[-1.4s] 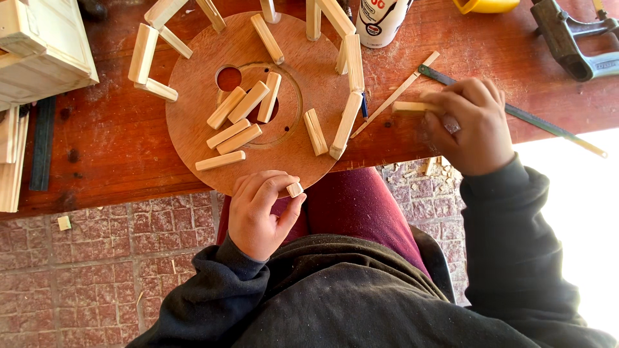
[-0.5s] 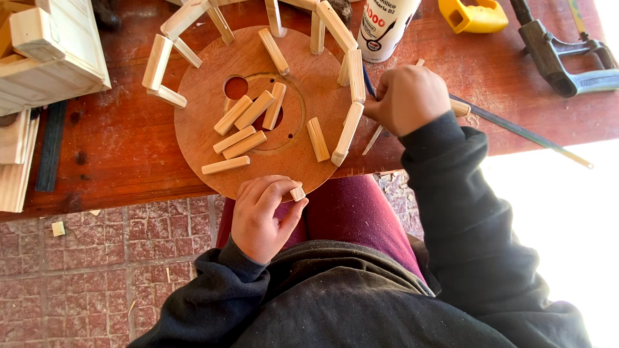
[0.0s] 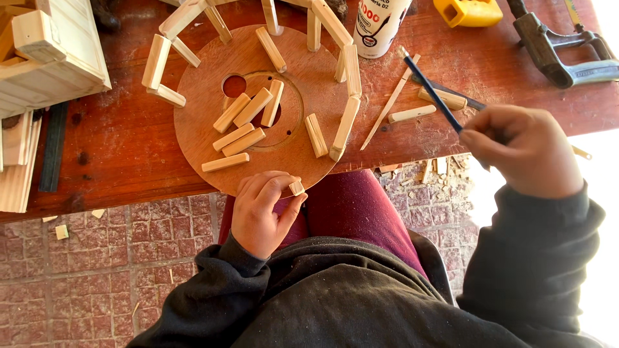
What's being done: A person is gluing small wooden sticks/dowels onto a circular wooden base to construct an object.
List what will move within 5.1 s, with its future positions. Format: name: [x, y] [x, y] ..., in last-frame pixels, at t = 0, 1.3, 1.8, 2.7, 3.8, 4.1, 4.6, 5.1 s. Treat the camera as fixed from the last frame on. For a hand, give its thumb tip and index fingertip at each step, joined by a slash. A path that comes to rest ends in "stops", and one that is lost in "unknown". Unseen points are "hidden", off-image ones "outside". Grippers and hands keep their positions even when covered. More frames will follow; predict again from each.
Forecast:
short wooden stick: [295, 189] [295, 191] [295, 190] [295, 184] [266, 169] [281, 167] [283, 171] [277, 177]
blue pencil: [433, 93] [353, 229] [358, 242] [308, 263] [369, 259] [422, 178] [402, 82] [383, 60]
white glue bottle with red nozzle: [380, 26] [380, 26] [380, 26] [380, 26] [380, 26] [380, 26] [380, 26] outside
left hand: [303, 194]/[296, 183] [305, 194]/[296, 185] [305, 194]/[296, 184] [303, 189]/[292, 188] [277, 174]/[270, 169] [288, 173]/[281, 165] [288, 178]/[290, 173] [273, 184]/[280, 171]
right hand: [452, 143]/[457, 145] [315, 205]/[318, 202] [317, 220]/[321, 219] [295, 238]/[296, 234] [343, 239]/[332, 228] [415, 163]/[402, 148] [439, 60]/[419, 42] [370, 13]/outside

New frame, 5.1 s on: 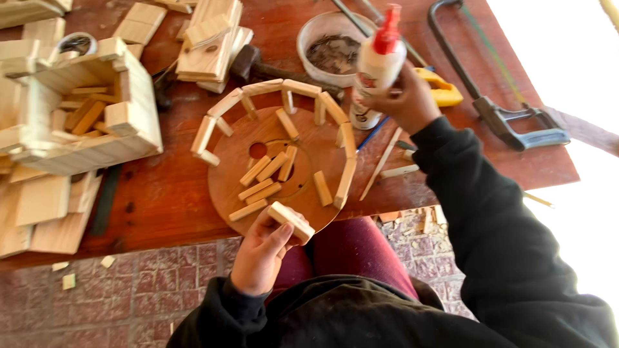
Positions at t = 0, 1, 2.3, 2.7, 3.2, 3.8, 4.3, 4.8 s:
short wooden stick: [291, 221] [234, 277] [274, 270] [271, 278] [292, 293] [302, 279] [307, 278] [300, 282]
white glue bottle with red nozzle: [376, 73] [254, 220] [347, 237] [362, 261] [386, 214] [364, 216] [379, 236] [355, 278]
left hand: [288, 227]/[293, 217] [237, 287]/[238, 270] [268, 276]/[275, 271] [262, 272]/[268, 280] [291, 301]/[290, 289] [311, 288]/[311, 273] [312, 285]/[311, 271] [307, 281]/[305, 272]
right hand: [361, 101]/[379, 62] [290, 207]/[268, 171] [324, 280]/[325, 212] [361, 313]/[354, 222] [401, 223]/[373, 191] [353, 235]/[349, 194] [365, 272]/[362, 208] [349, 334]/[328, 258]

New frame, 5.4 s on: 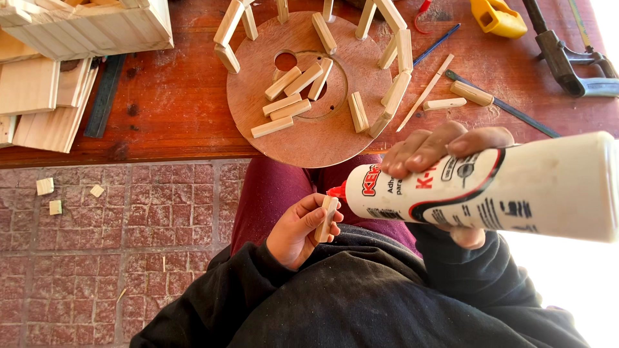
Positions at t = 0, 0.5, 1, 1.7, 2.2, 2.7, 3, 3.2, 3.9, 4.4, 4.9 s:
short wooden stick: [326, 217] [323, 212] [320, 206] [325, 204] [326, 206] [326, 206] [326, 205] [327, 207] [325, 202] [318, 194] [318, 195]
white glue bottle with red nozzle: [474, 189] [466, 193] [450, 125] [422, 139] [415, 141] [413, 141] [410, 141] [412, 139] [417, 142] [529, 137] [543, 135]
left hand: [324, 211]/[335, 206] [321, 207]/[327, 200] [330, 210]/[327, 202] [334, 211]/[331, 200] [334, 212]/[332, 202] [338, 213]/[333, 197] [337, 213]/[333, 198] [337, 213]/[333, 199] [334, 210]/[330, 196] [325, 204]/[323, 195] [321, 201]/[322, 188]
right hand: [460, 233]/[456, 151] [466, 243]/[451, 161] [473, 157]/[441, 109] [415, 184]/[407, 118] [404, 189]/[392, 125] [386, 185]/[393, 126] [380, 184]/[388, 128] [392, 183]/[394, 127] [404, 187]/[393, 123] [534, 143]/[504, 97] [545, 90]/[474, 92]

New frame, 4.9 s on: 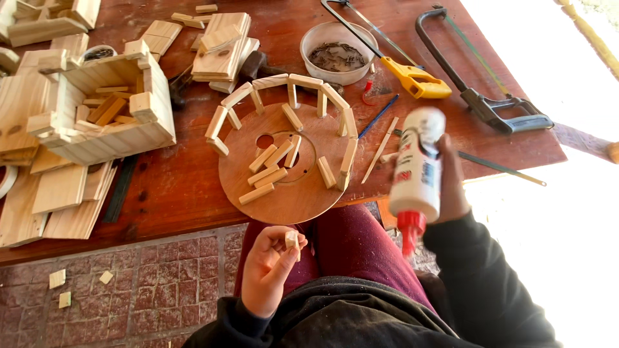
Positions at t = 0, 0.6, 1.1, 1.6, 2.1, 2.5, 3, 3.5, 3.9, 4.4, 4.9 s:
short wooden stick: [292, 243] [304, 226] [285, 207] [294, 203] [302, 203] [303, 204] [304, 206] stops
white glue bottle with red nozzle: [418, 172] [398, 57] [358, 90] [357, 87] [362, 93] stops
left hand: [295, 247]/[295, 236] [309, 229]/[312, 222] [290, 213]/[288, 199] [296, 208]/[296, 194] [307, 209]/[302, 192] [307, 210]/[303, 193] [308, 212]/[303, 194] [310, 214]/[305, 195] [310, 215]/[305, 195] [311, 217]/[307, 197] [314, 219]/[301, 191]
right hand: [449, 136]/[405, 144] [381, 91]/[362, 84] [379, 90]/[362, 86] [374, 89]/[354, 88] [380, 110]/[377, 101] [394, 135]/[406, 129] [378, 173]/[390, 164] [374, 195]/[378, 186] [374, 199]/[379, 189] [373, 202]/[376, 193] [369, 206]/[370, 198]

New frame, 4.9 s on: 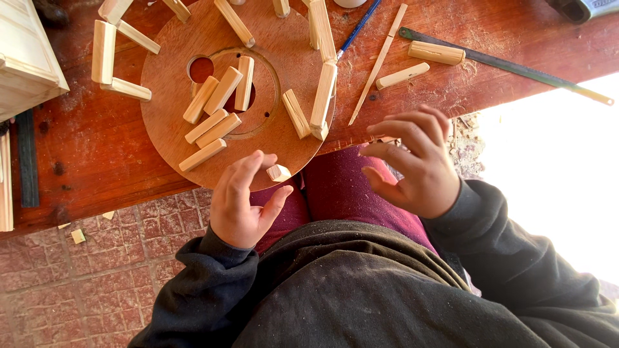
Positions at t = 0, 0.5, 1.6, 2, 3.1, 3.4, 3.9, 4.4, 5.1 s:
short wooden stick: [278, 173] [279, 172] [281, 136] [277, 139] hidden hidden hidden [278, 142] [281, 145]
left hand: [288, 186]/[261, 156] [290, 180]/[277, 160] [279, 157]/[259, 126] [266, 160]/[256, 132] [257, 151]/[277, 135] [260, 153]/[278, 135] [263, 155]/[279, 135] [277, 157]/[284, 137] [279, 152]/[283, 132]
right hand: [362, 164]/[363, 152] [313, 172]/[304, 161] [294, 149]/[282, 126] [273, 157]/[269, 116] [289, 147]/[281, 136] [288, 148]/[281, 137] [294, 146]/[282, 134] [304, 143]/[294, 136] [301, 145]/[294, 143]

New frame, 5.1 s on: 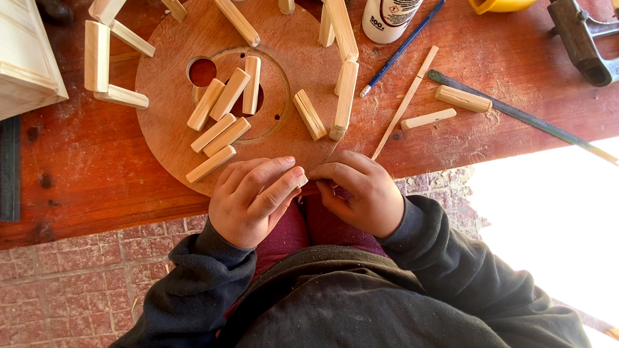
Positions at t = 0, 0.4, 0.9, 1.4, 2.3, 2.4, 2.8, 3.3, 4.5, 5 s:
short wooden stick: [428, 119] [428, 119] [426, 139] [343, 242] [328, 225] [322, 223] [299, 258] [274, 276] [283, 274] [314, 258]
white glue bottle with red nozzle: [390, 18] [390, 18] [390, 18] [390, 18] outside outside [481, 100] [321, 235] [326, 240] [355, 232]
left hand: [297, 187]/[307, 172] [297, 193]/[296, 167] [286, 237]/[273, 191] [324, 252]/[330, 231] [332, 238]/[335, 243] [324, 235]/[330, 241] [341, 264]/[309, 269] [331, 309]/[293, 269] [326, 302]/[296, 274] [358, 288]/[325, 261]
right hand: [319, 180]/[311, 177] [362, 183]/[357, 178] [434, 141]/[431, 129] [364, 241]/[362, 224] outside outside [470, 158]/[535, 37] [390, 258]/[409, 259] [391, 236]/[396, 235] [448, 223]/[425, 199]

